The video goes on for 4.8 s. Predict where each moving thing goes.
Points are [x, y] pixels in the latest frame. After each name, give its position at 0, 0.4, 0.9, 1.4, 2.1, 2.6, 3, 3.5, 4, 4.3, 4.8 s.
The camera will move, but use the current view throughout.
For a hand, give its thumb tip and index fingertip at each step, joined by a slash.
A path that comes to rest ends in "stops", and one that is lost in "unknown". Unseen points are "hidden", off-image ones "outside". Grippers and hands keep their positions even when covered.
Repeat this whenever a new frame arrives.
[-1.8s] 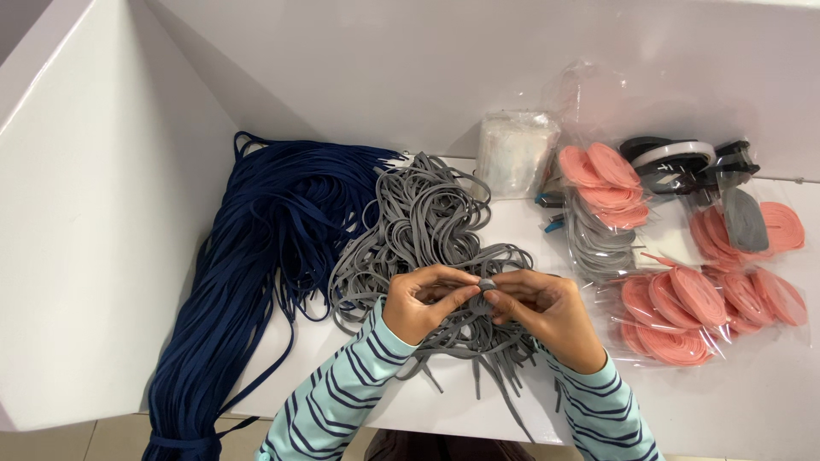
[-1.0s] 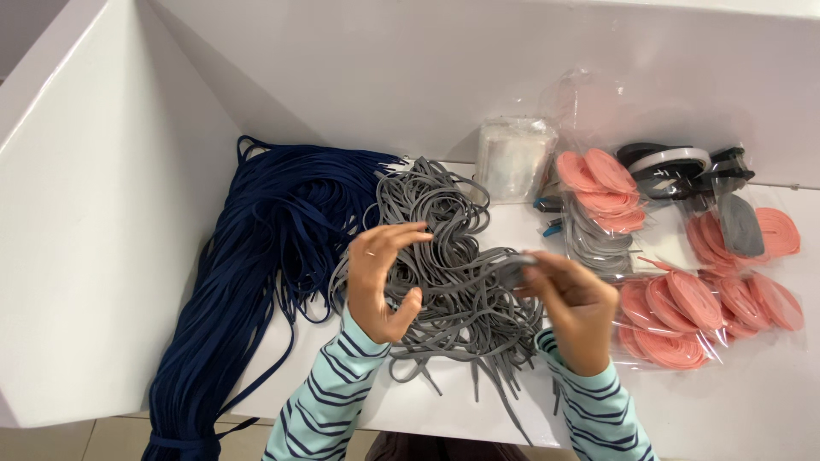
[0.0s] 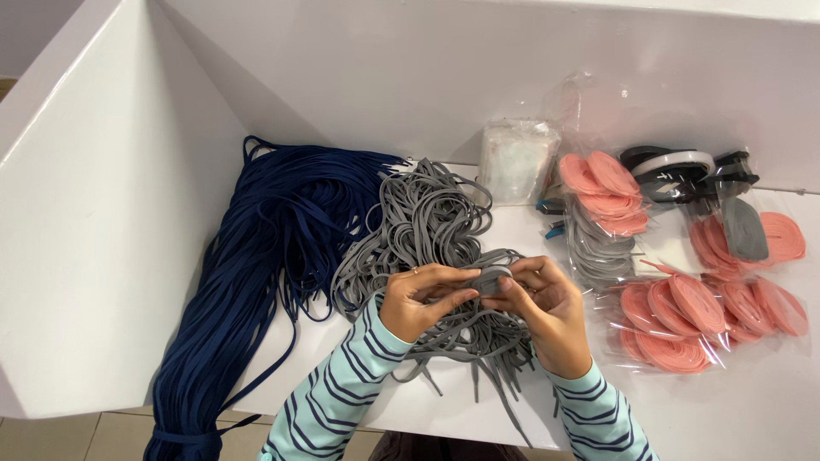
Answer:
gray shoelace coil: [491, 280] [486, 295] [478, 297] [479, 297] [480, 297] [521, 266] [481, 288] [478, 294] [482, 297] [481, 297] [483, 276]
left hand: [475, 291]/[474, 274] [475, 295]/[475, 280] [471, 288]/[468, 275] [473, 288]/[473, 279] [480, 300]/[479, 281] [456, 276]/[459, 273] [460, 286]/[456, 260] [469, 291]/[468, 280] [468, 294]/[471, 278] [468, 289]/[468, 275] [470, 284]/[469, 257]
right hand: [504, 279]/[506, 271] [495, 297]/[491, 285] [484, 296]/[480, 284] [484, 306]/[480, 294] [487, 299]/[481, 289] [540, 264]/[544, 243] [498, 293]/[495, 274] [486, 299]/[481, 277] [495, 302]/[493, 280] [492, 311]/[485, 287] [487, 293]/[494, 265]

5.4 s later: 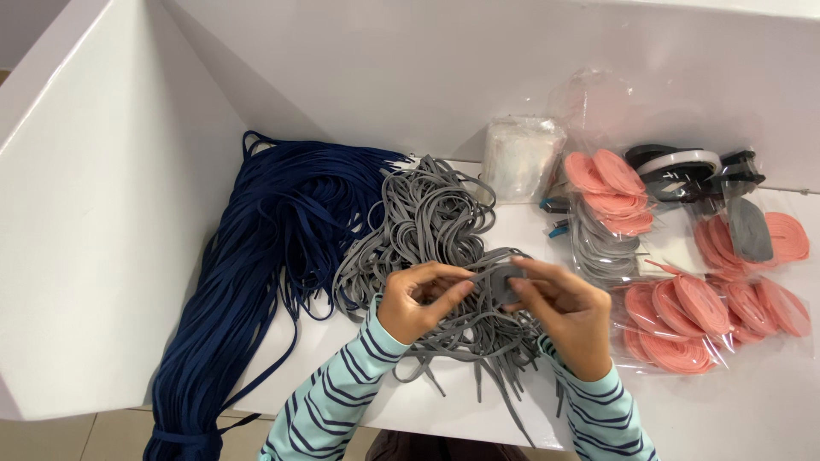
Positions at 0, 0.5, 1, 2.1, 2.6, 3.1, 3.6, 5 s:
gray shoelace coil: [504, 283] [490, 288] [489, 283] [490, 284] [496, 280] [490, 280] [484, 285] [477, 300]
left hand: [473, 287]/[473, 275] [465, 284]/[467, 259] [483, 288]/[478, 267] [468, 287]/[476, 272] [439, 273]/[450, 249] [476, 288]/[475, 265] [470, 273]/[470, 259] [471, 290]/[471, 254]
right hand: [513, 287]/[513, 261] [501, 298]/[502, 272] [498, 287]/[501, 263] [505, 290]/[500, 269] [513, 285]/[510, 266] [507, 283]/[503, 261] [490, 295]/[494, 257] [489, 301]/[488, 279]

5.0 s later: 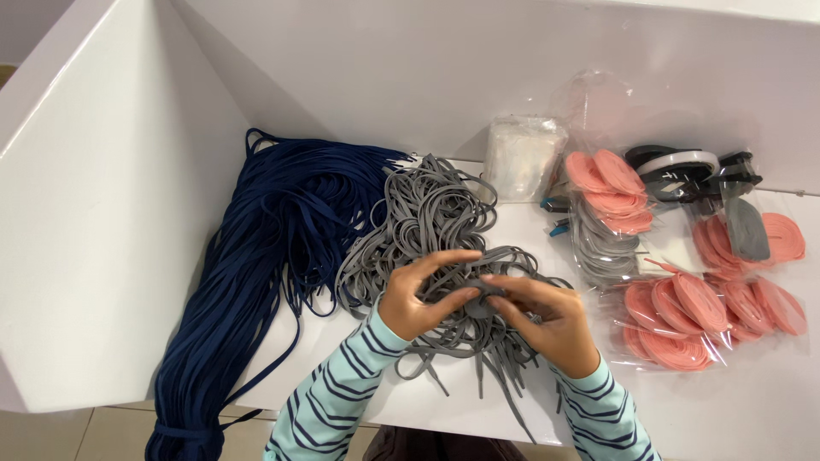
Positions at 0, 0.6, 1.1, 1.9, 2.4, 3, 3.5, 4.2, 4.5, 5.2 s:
gray shoelace coil: [480, 298] [502, 268] [486, 284] [488, 278] [478, 289] [483, 299] [494, 272] [491, 273] [492, 293] [499, 272]
left hand: [475, 288]/[475, 252] [485, 288]/[480, 260] [471, 267]/[473, 255] [473, 271]/[472, 254] [468, 266]/[461, 263] [478, 286]/[478, 272] [475, 276]/[475, 259] [471, 272]/[473, 251] [477, 280]/[481, 264] [480, 278]/[478, 259]
right hand: [492, 299]/[491, 277] [510, 275]/[518, 248] [499, 292]/[485, 259] [496, 289]/[496, 251] [487, 300]/[485, 264] [498, 291]/[488, 276] [515, 272]/[508, 268] [510, 274]/[502, 263] [507, 290]/[497, 280] [514, 272]/[506, 263]

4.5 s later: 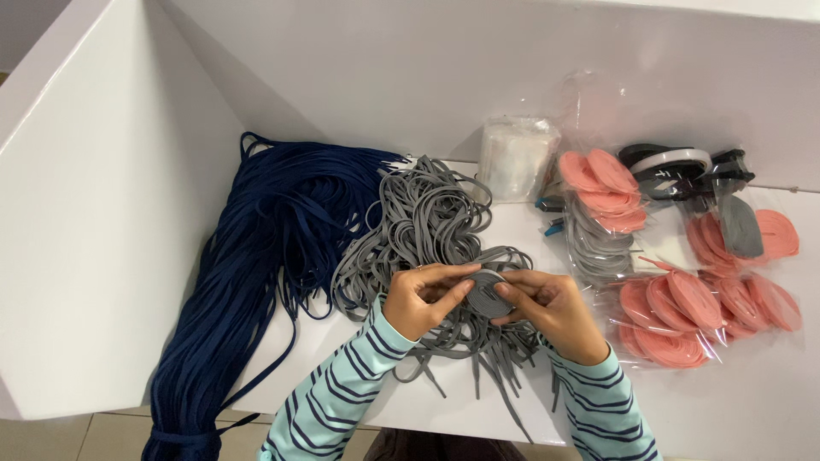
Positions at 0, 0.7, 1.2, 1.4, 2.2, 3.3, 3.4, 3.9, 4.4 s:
gray shoelace coil: [488, 293] [495, 272] [483, 298] [487, 288] [488, 303] [484, 302] [475, 304] [483, 310] [486, 307]
left hand: [472, 280]/[476, 265] [476, 278]/[473, 260] [474, 284]/[476, 274] [472, 281]/[473, 268] [477, 289]/[475, 268] [468, 287]/[467, 256] [484, 307]/[486, 278] [478, 295]/[479, 290] [479, 298]/[482, 287]
right hand: [503, 290]/[493, 281] [510, 272]/[502, 263] [500, 294]/[493, 284] [507, 284]/[498, 272] [502, 294]/[492, 282] [497, 299]/[488, 283] stops

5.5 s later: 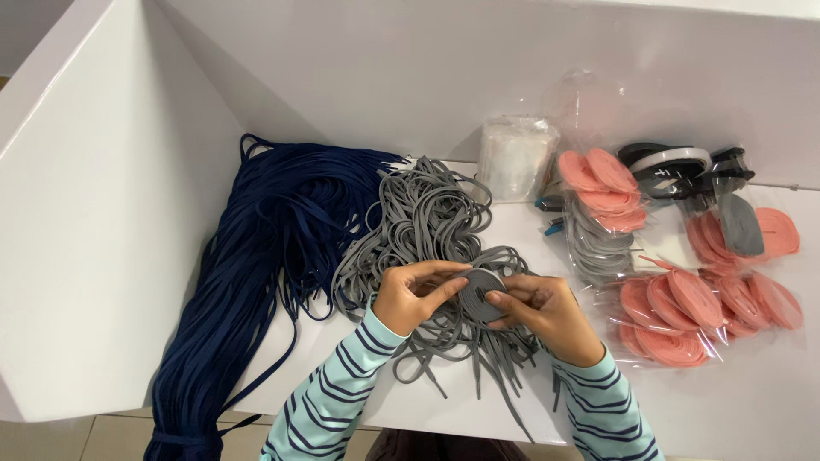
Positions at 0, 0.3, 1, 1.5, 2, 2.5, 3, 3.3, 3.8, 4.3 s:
gray shoelace coil: [483, 295] [487, 306] [474, 319] [478, 312] [482, 314] [483, 295] [477, 309] [475, 319] [481, 303] [484, 310]
left hand: [466, 278]/[469, 266] [465, 297]/[466, 283] [473, 308]/[477, 298] [458, 295]/[476, 282] [468, 305]/[468, 298] [465, 280]/[468, 270] [468, 293]/[471, 285] [470, 296]/[472, 281] [470, 287]/[473, 278] [466, 297]/[473, 285]
right hand: [491, 297]/[482, 285] [499, 299]/[488, 288] [484, 316]/[475, 308] [487, 312]/[483, 304] [486, 310]/[480, 302] [501, 289]/[490, 280] [492, 300]/[477, 290] [488, 310]/[476, 301] [497, 294]/[484, 284] [498, 299]/[485, 289]

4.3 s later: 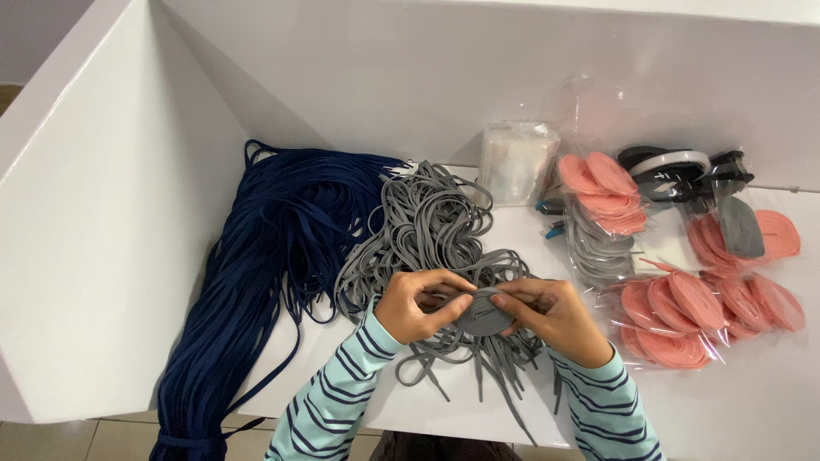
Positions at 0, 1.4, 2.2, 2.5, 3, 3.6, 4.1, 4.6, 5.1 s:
left hand: [467, 300]/[474, 287] [474, 298]/[468, 293] [470, 291]/[475, 278] [476, 296]/[480, 283] [454, 288]/[470, 286] [466, 301]/[471, 293] [462, 311]/[467, 304] [471, 310]/[477, 301] [465, 282]/[473, 273]
right hand: [498, 301]/[485, 292] [487, 305]/[479, 295] [499, 298]/[491, 268] [494, 303]/[484, 286] [501, 302]/[487, 287] [492, 312]/[478, 296] [489, 315]/[478, 291] [486, 317]/[476, 293] [496, 296]/[490, 267]

